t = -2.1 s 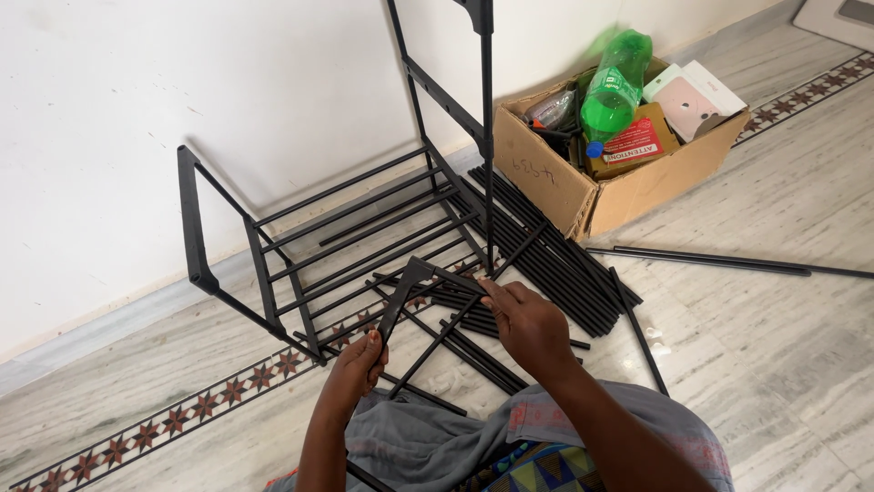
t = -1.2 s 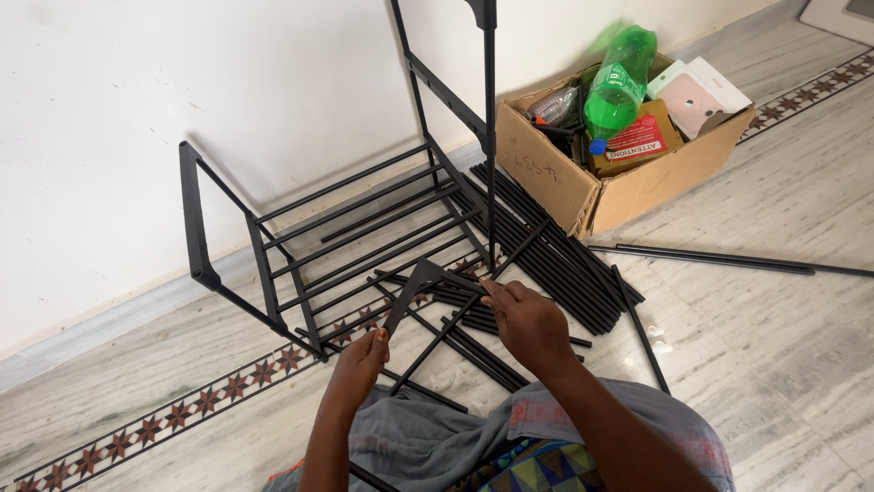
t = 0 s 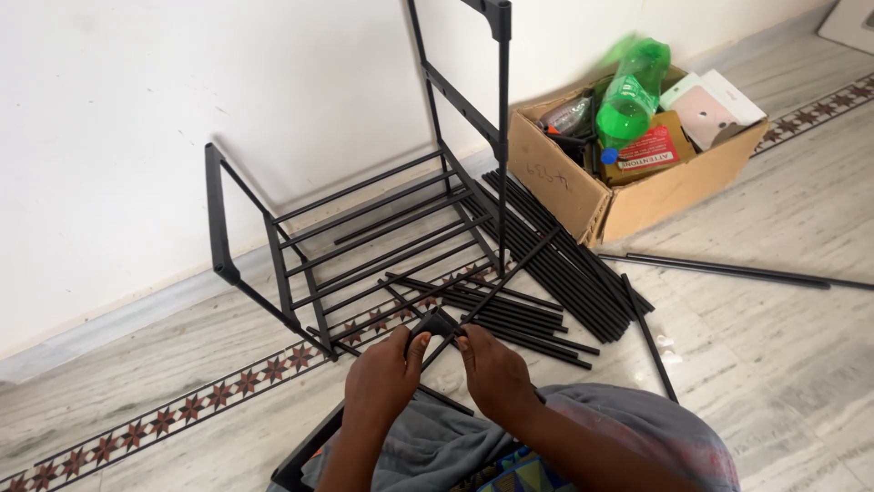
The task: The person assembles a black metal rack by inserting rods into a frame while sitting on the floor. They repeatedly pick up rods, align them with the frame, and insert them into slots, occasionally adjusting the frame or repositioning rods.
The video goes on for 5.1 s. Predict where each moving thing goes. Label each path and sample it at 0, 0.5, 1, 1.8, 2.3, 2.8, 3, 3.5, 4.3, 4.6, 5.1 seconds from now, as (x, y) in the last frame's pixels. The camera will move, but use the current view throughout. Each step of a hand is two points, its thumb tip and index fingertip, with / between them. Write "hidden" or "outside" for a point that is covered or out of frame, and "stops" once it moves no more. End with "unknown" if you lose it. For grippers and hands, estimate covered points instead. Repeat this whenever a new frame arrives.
black U-shaped rack side frame: (361, 391) (359, 388) (351, 395) (344, 368) (342, 347) (348, 314) (339, 294) (399, 301) (393, 305) (416, 313) (402, 325)
left hand: (427, 335)/(405, 357) (432, 347)/(407, 364) (411, 330)/(395, 355) (387, 328)/(374, 337) (364, 327)/(356, 346) (343, 323)/(343, 339) (332, 315)/(349, 326) (388, 320)/(401, 333) (385, 323)/(398, 336) (406, 327)/(409, 337) (400, 340)/(388, 326)
right hand: (462, 340)/(467, 333) (471, 330)/(472, 368) (461, 342)/(467, 351) (460, 337)/(456, 343) (471, 326)/(469, 353) (485, 314)/(495, 292) (433, 377)/(430, 351) (415, 428)/(427, 432) (417, 431)/(428, 432) (421, 427)/(427, 429) (480, 314)/(492, 284)

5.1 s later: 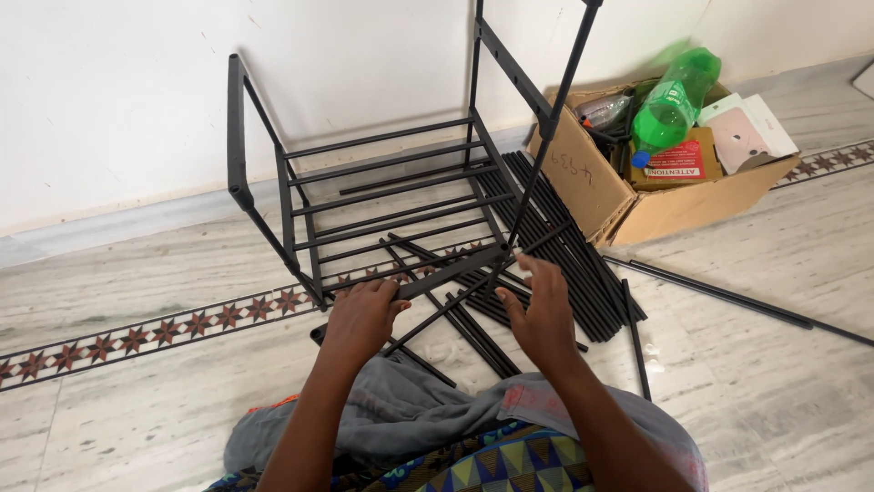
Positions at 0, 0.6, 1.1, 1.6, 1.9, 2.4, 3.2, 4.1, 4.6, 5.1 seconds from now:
black U-shaped rack side frame: (414, 287) (434, 297) (430, 287) (433, 290) (434, 294) (436, 294) (438, 301) (435, 293) (434, 292) (430, 298)
left hand: (410, 301)/(399, 285) (409, 302)/(408, 283) (373, 294)/(372, 273) (373, 299)/(374, 279) (370, 302)/(376, 282) (367, 298)/(375, 287) (381, 306)/(381, 281) (366, 302)/(363, 288) stops
right hand: (500, 291)/(517, 263) (509, 303)/(512, 289) (511, 298)/(514, 287) (506, 300)/(510, 287) (509, 305)/(511, 292) (512, 305)/(510, 290) (514, 321)/(516, 284) (519, 302)/(525, 271) (534, 307)/(526, 279) (545, 335)/(542, 328)

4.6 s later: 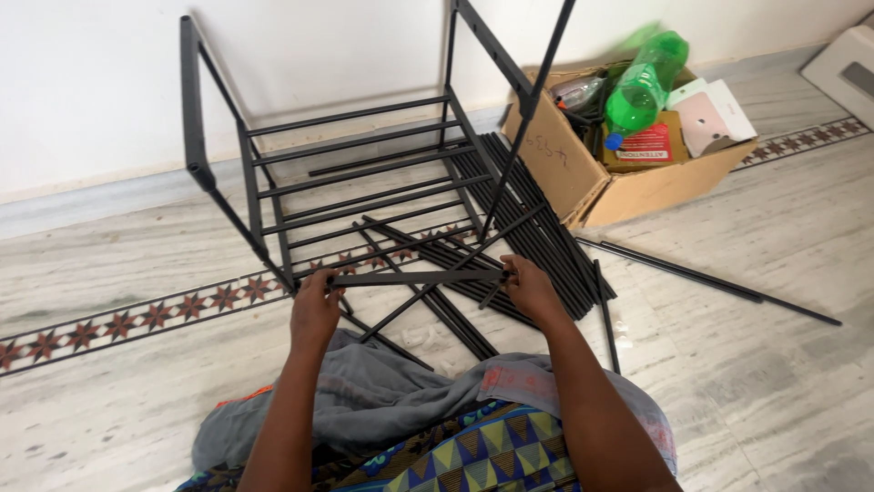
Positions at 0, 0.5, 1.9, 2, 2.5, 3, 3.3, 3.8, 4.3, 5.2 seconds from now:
black U-shaped rack side frame: (410, 277) (406, 283) (406, 279) (404, 277) (405, 277) (403, 278) (403, 279) (404, 278) (405, 278) (377, 251)
black metal rod: hidden (485, 279) (565, 224) (560, 224) (548, 225) (533, 231) (528, 232) (523, 236) (527, 236) (499, 319)
left hand: (339, 291)/(334, 275) (334, 293)/(332, 278) (335, 294)/(329, 281) (335, 293)/(328, 280) (334, 293)/(327, 280) (333, 294)/(327, 280) (334, 294)/(328, 280) (333, 294)/(327, 281) (340, 296)/(331, 281) (314, 279)/(307, 265)
right hand: (510, 290)/(502, 263) (519, 317)/(516, 311) (546, 243)/(549, 240) (540, 243)/(544, 240) (527, 246)/(530, 240) (519, 249)/(521, 243) (517, 250)/(518, 243) (510, 253)/(512, 245) (512, 254)/(516, 243) (509, 337)/(508, 328)

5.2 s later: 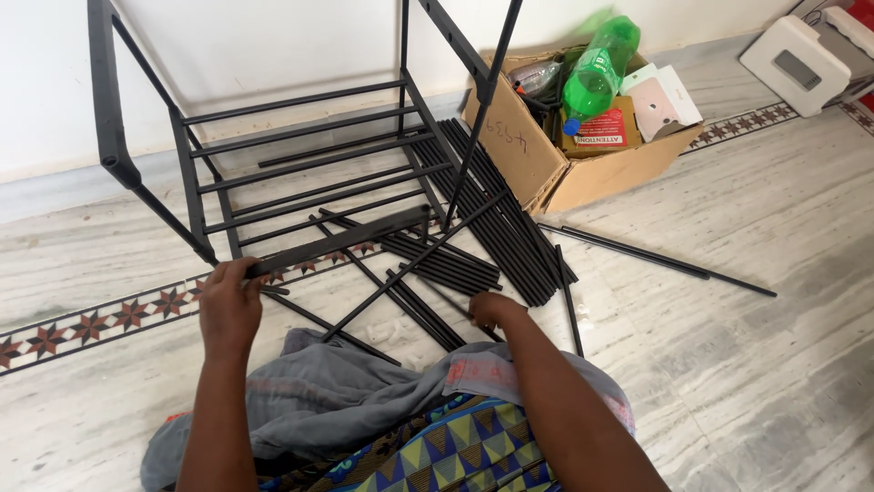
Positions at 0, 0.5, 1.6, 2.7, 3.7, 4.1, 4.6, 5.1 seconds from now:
black U-shaped rack side frame: (332, 245) (325, 245) (333, 245) (373, 266) stops
black metal rod: hidden (450, 265) (455, 254) (514, 240) (492, 229) (494, 221) (504, 192) (512, 188)
left hand: (263, 277)/(254, 263) (254, 279)/(245, 265) (272, 283)/(261, 273) (312, 293)/(303, 278) stops
right hand: (472, 324)/(472, 315) (477, 303)/(491, 284) (489, 275)/(493, 270) (536, 221)/(542, 210) (529, 217)/(543, 202) (517, 210)/(541, 191) (469, 224)/(478, 211) (468, 227)/(474, 216)

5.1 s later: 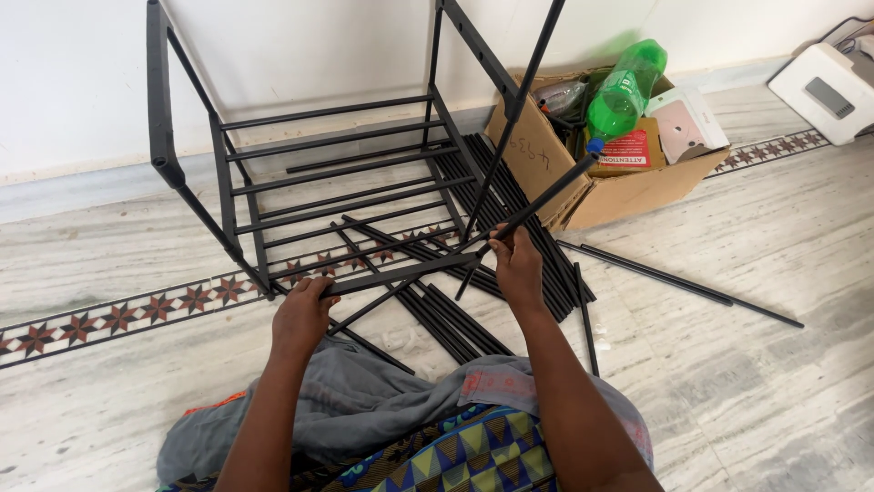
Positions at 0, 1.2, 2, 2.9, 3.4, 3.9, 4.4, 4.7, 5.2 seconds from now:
black metal rod: (538, 204) (510, 205) (520, 218) (524, 214) (515, 214) (511, 215) (513, 211) (517, 215) (542, 225)
right hand: (492, 240)/(498, 229) (481, 244)/(486, 232) (484, 249)/(487, 237) (485, 248)/(488, 236) (484, 247)/(486, 236) (482, 246)/(484, 237) (484, 244)/(485, 238) (484, 250)/(485, 242) (569, 249)/(574, 238)

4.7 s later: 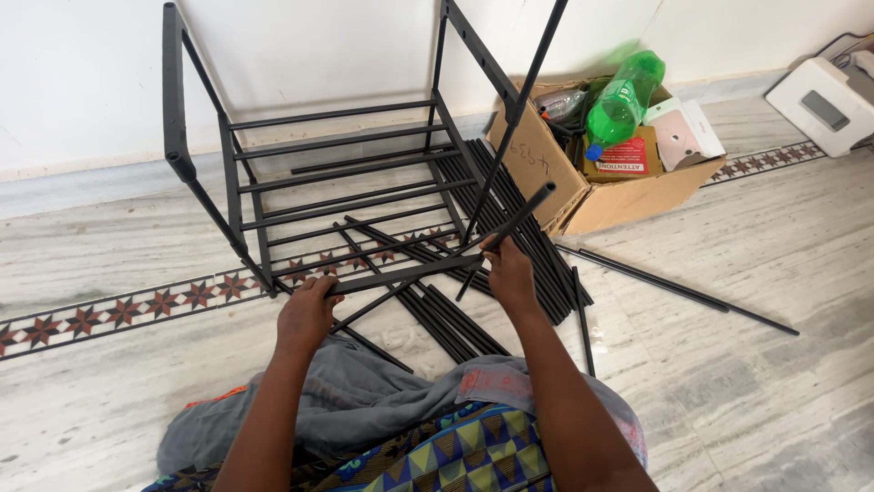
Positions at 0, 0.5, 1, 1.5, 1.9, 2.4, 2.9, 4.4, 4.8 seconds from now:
black metal rod: (519, 217) (544, 227) (564, 218) (542, 259) (529, 266) (505, 260) (519, 256) (538, 209) (526, 211)
right hand: (486, 251)/(487, 244) (570, 251)/(575, 240) (604, 248)/(619, 243) (574, 277)/(591, 266) (553, 275)/(572, 266) (528, 260)/(552, 239) (531, 252)/(554, 239) (497, 242)/(502, 238) (494, 244)/(497, 234)

